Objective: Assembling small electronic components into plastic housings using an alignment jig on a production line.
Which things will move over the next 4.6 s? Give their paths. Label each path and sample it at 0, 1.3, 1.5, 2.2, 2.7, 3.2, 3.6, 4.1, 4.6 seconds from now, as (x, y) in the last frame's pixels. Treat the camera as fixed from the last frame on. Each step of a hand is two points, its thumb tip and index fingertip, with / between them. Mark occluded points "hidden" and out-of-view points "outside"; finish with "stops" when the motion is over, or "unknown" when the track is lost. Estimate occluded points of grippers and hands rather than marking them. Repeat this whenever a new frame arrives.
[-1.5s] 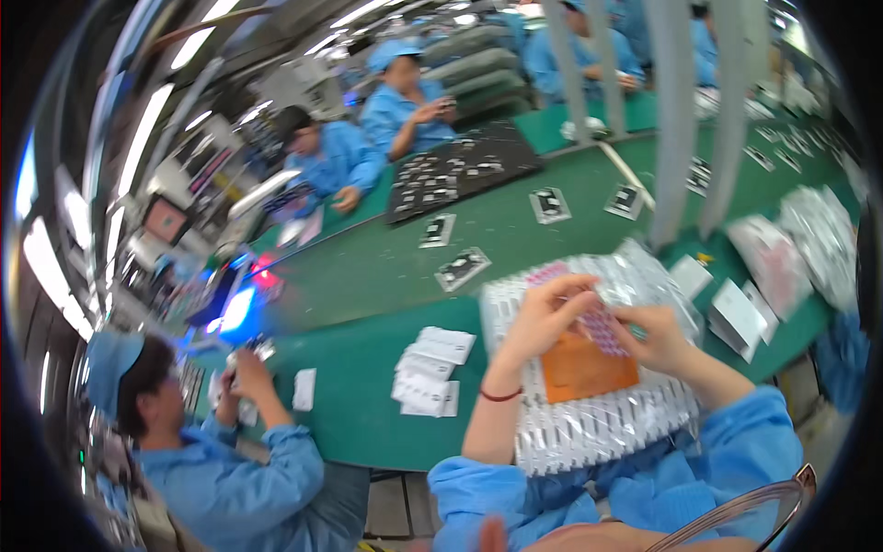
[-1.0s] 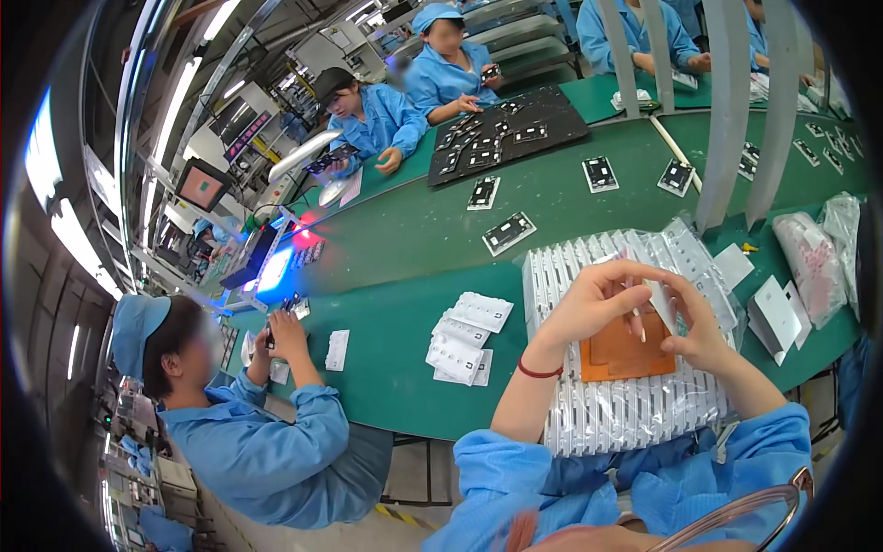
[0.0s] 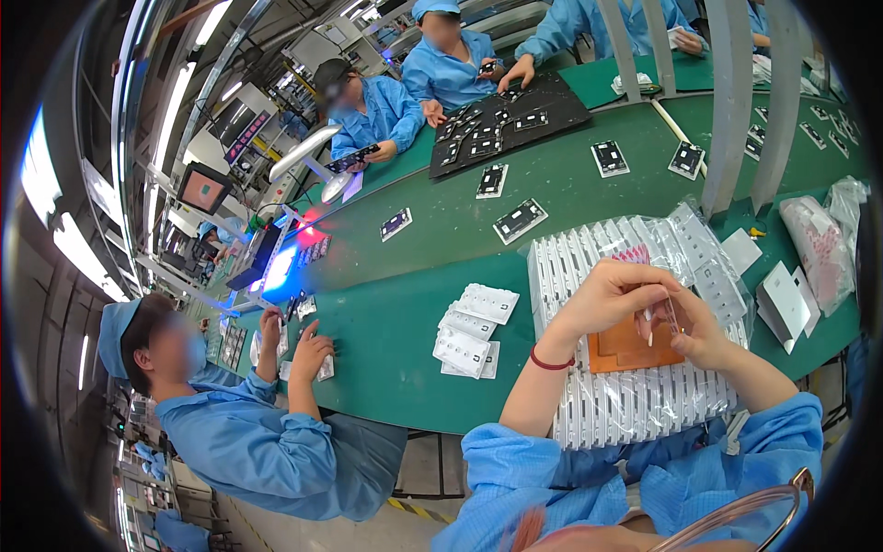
black adhesive film with cutouts: (666, 315) (668, 319) (669, 316) (669, 315) (645, 313) (660, 310) (661, 318) (664, 314) (667, 308)
left hand: (658, 290)/(674, 287) (658, 291)/(674, 290) (658, 290)/(676, 288) (657, 287)/(675, 289) (634, 293)/(651, 295) (641, 293)/(660, 289) (640, 302)/(659, 297) (641, 294)/(660, 291) (648, 288)/(667, 283)
right hand: (676, 345)/(651, 286) (680, 339)/(648, 279) (683, 340)/(648, 279) (681, 339)/(645, 278) (645, 340)/(632, 284) (653, 340)/(643, 279) (652, 351)/(641, 282) (649, 340)/(647, 276) (651, 338)/(647, 274)

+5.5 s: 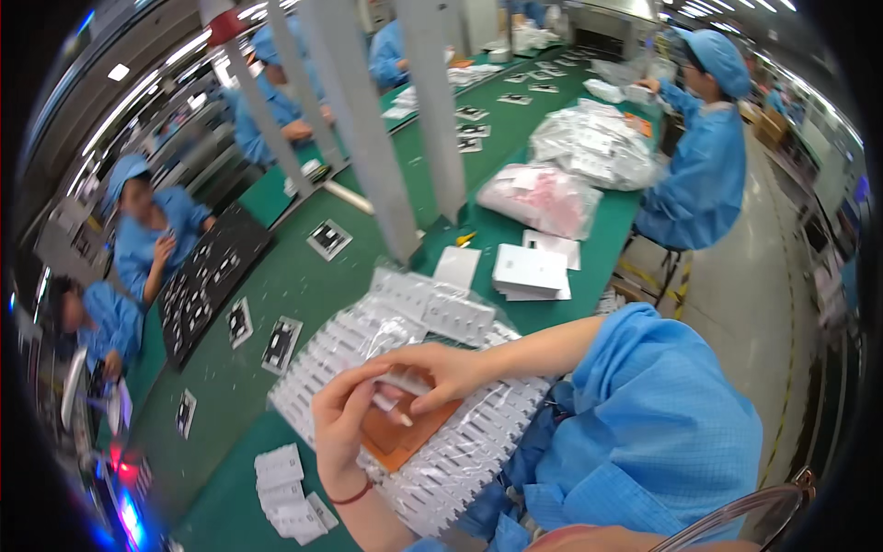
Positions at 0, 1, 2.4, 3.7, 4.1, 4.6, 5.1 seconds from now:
pink-printed white backing papers: hidden hidden (345, 357) (234, 384) (283, 373) (293, 395) (290, 395)
black adhesive film with cutouts: (406, 382) (379, 329) (377, 384) (381, 423) stops
left hand: (366, 385)/(383, 370) (384, 367)/(357, 316) (376, 366)/(339, 318) (229, 392)/(185, 382) (335, 387)/(330, 370) (359, 401)/(356, 388) (361, 397)/(356, 385)
right hand: (413, 415)/(369, 369) (429, 340)/(402, 289) (432, 381)/(359, 344) (436, 401)/(382, 375) (442, 404)/(386, 374) (439, 401)/(379, 376) (440, 401)/(376, 378)

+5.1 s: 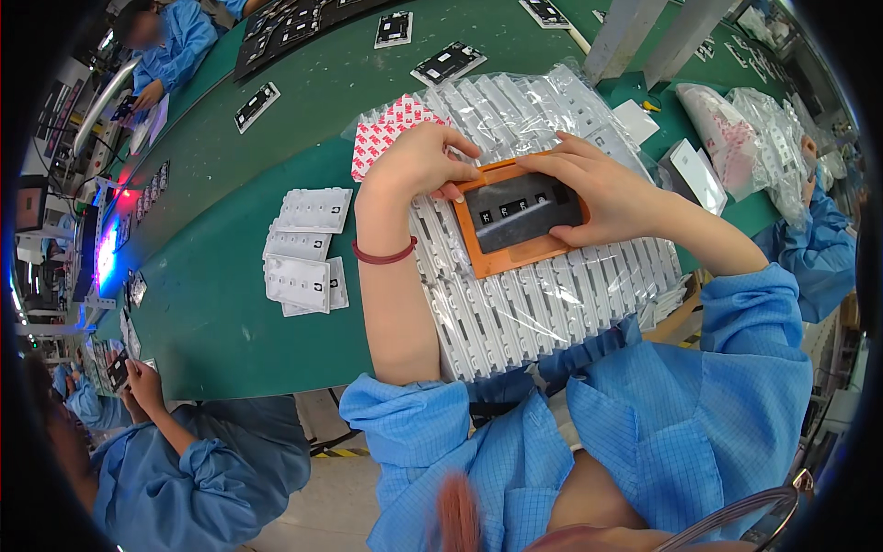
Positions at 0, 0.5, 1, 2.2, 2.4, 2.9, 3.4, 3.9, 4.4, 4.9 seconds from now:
pink-printed white backing papers: (389, 131) (392, 131) (390, 119) (528, 111) (513, 77) (468, 72) (452, 68) (402, 109) (375, 146) (375, 145)
black adhesive film with cutouts: (521, 210) (539, 215) (539, 215) (539, 215) (539, 215) (539, 215) (539, 215) hidden hidden hidden
white plastic housing: hidden (620, 173) (626, 166) (624, 119) (613, 95) (567, 136) (555, 124) (529, 210) stops
left hand: (477, 175)/(473, 160) (474, 178)/(469, 163) (462, 167)/(458, 151) (580, 200)/(577, 163) (550, 146)/(551, 119) (499, 81)/(499, 116) (478, 82)/(482, 109) (467, 175)/(464, 160) (466, 184)/(454, 181) (470, 185)/(454, 181)
right hand: (567, 230)/(524, 161) (595, 217)/(576, 178) (635, 161)/(625, 151) (631, 105)/(591, 95) (630, 115)/(594, 72) (595, 236)/(610, 73) (599, 191)/(588, 98) (578, 233)/(540, 169) (574, 227)/(532, 167) (568, 226)/(533, 175)

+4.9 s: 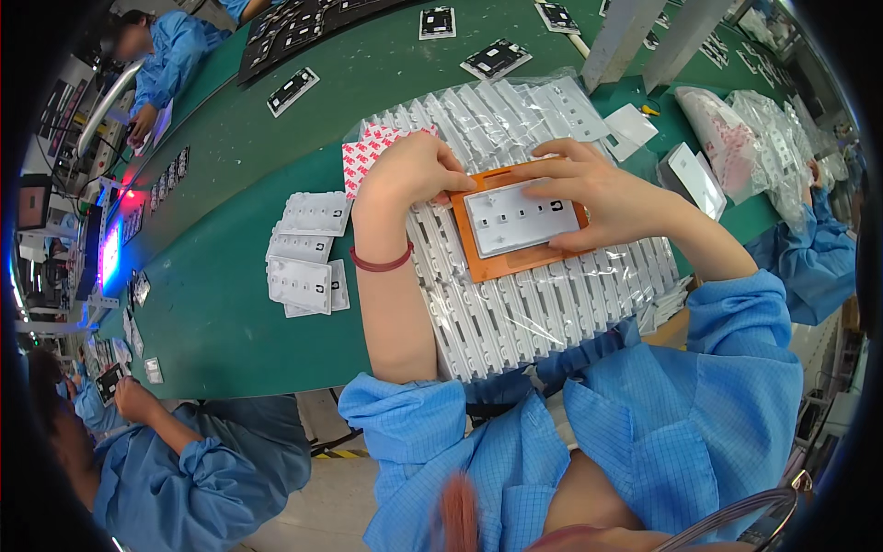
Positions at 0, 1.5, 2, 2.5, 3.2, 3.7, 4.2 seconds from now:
pink-printed white backing papers: (373, 152) (372, 150) (382, 134) (440, 226) (555, 417) (442, 435) (438, 426)
white plastic housing: (520, 217) (515, 222) (297, 229) hidden hidden hidden hidden
left hand: (466, 190)/(451, 186) (474, 180)/(455, 179) (471, 149)/(466, 146) (384, 117)/(398, 106) (536, 481)/(539, 482) (421, 532)/(437, 524) (405, 464)/(432, 460)
right hand: (562, 230)/(527, 180) (532, 239)/(510, 201) (308, 242)/(282, 195) (298, 313)/(242, 308) (561, 406)/(532, 373) (701, 349)/(733, 191) (766, 353)/(792, 234)

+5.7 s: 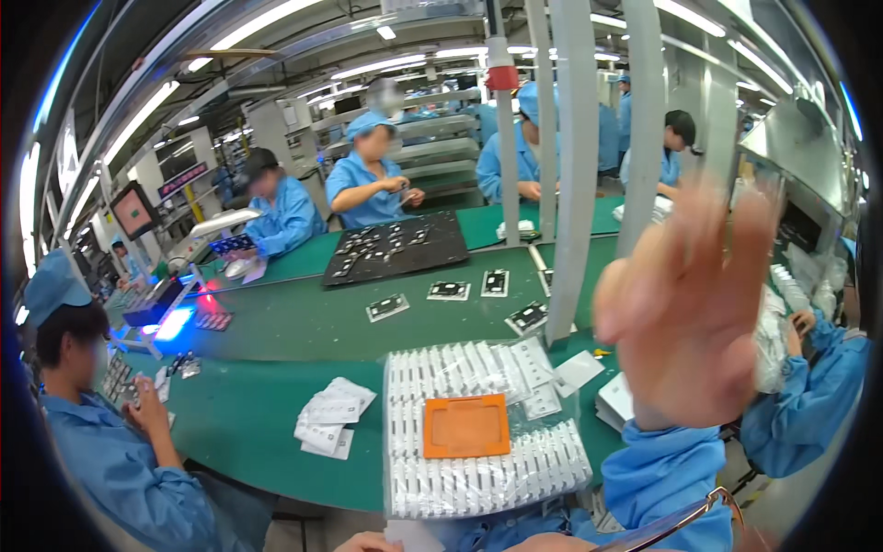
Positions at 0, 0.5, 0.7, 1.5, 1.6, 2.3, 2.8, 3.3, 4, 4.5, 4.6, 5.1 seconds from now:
pink-printed white backing papers: (411, 535) (396, 520) (394, 524) (389, 536) (379, 537) (384, 368) (351, 336) (364, 337) (433, 347) (449, 346) (440, 348) (457, 365)
adhesive film with pink-printed backing: hidden hidden hidden hidden (605, 391) (605, 391) (627, 394) (628, 392) (467, 398) (475, 398) (461, 384) (465, 404)
left hand: outside/(395, 551) (396, 548)/(408, 535) outside/(449, 512) outside outside (351, 409)/(358, 392) (340, 345)/(344, 328) (363, 338)/(369, 318) (475, 372)/(477, 346) (493, 379)/(480, 372) (489, 387)/(475, 378) (485, 406)/(487, 402)
right hand: (788, 396)/(737, 200) (708, 487)/outside (563, 465)/outside (656, 512)/(606, 544) (611, 526)/outside (561, 447)/(559, 410) (628, 431)/(633, 422) (631, 420)/(638, 419) (509, 402)/(509, 388) (517, 397)/(515, 379) (507, 403)/(512, 392) (508, 443)/(505, 377)

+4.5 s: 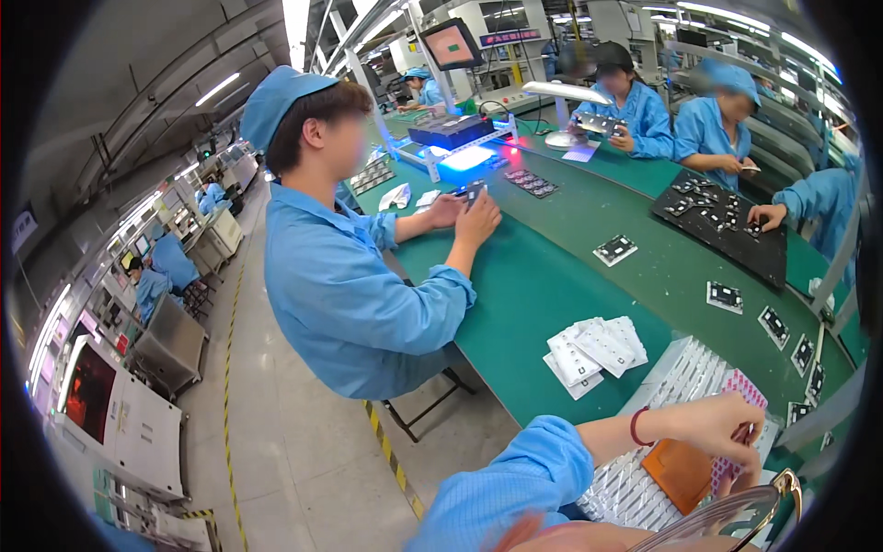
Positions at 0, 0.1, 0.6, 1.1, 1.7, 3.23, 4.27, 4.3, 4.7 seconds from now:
pink-printed white backing papers: (746, 389) (739, 385) (736, 412) (739, 413) (740, 411) (735, 395) (729, 397) (730, 403) (749, 400)
adhesive film with pink-printed backing: (728, 462) (735, 443) (725, 467) (729, 467) (730, 466) (773, 439) (778, 420) (780, 424) (773, 456)
left hand: (747, 453)/(743, 435) (738, 457)/(737, 436) (722, 470)/(724, 467) (733, 464)/(734, 468) (740, 463)/(741, 464) (739, 414)/(753, 381) (730, 422)/(754, 383) (727, 429)/(753, 390) (714, 465)/(764, 413)
right hand: (727, 468)/(740, 450) (719, 468)/(729, 461) (689, 504)/(737, 441) (707, 503)/(741, 448) (706, 506)/(739, 448) (733, 477)/(761, 446) (705, 478)/(769, 422) (702, 474)/(766, 421) (704, 496)/(746, 443)

